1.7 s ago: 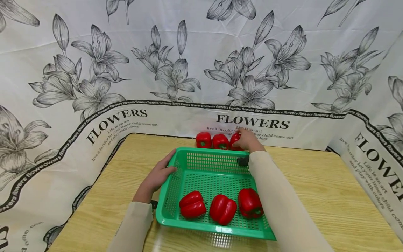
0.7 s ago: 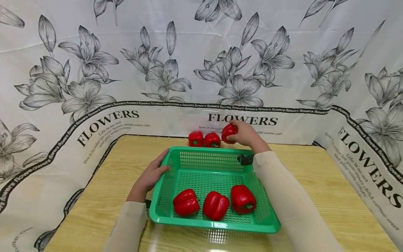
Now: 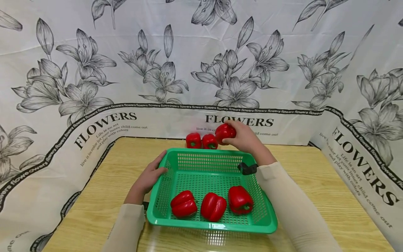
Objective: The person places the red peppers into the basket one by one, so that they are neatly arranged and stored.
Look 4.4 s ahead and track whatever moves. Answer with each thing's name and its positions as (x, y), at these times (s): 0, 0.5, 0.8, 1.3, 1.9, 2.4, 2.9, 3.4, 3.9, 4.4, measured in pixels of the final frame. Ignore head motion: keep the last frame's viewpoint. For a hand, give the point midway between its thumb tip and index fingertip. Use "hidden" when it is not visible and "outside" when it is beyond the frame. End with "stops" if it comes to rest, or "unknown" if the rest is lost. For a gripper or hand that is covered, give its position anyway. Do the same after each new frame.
red bell pepper: (225, 134) (220, 141) (212, 147) (203, 160) (195, 170) (196, 175) (185, 175) stops
right hand: (230, 131) (224, 139) (215, 146) (206, 158) (199, 168) (200, 173) (202, 169) (204, 168) (205, 163) (208, 150)

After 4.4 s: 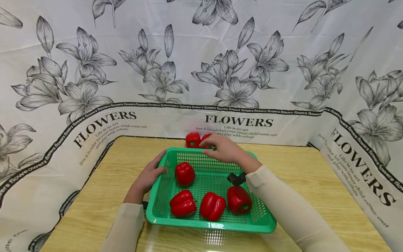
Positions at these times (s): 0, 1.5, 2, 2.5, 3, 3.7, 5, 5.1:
right hand: (208, 150) (214, 131) (213, 135) (210, 140) stops

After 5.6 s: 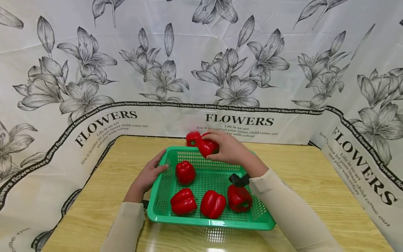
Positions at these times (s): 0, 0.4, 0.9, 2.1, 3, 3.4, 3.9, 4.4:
red bell pepper: (207, 146) (207, 159) (208, 171) (202, 177) stops
right hand: (210, 148) (211, 161) (212, 174) (213, 170) (207, 154) (203, 143) (203, 136) (203, 134)

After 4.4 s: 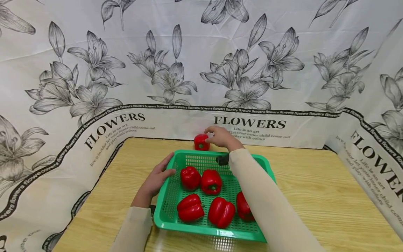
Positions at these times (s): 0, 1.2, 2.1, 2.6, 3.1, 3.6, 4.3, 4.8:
red bell pepper: (201, 143) (201, 142) (205, 141) (211, 134) (219, 136) (228, 149) (235, 170) (237, 177)
right hand: (211, 136) (205, 141) (209, 141) (215, 133) (222, 133) (231, 148) (237, 171) (239, 178)

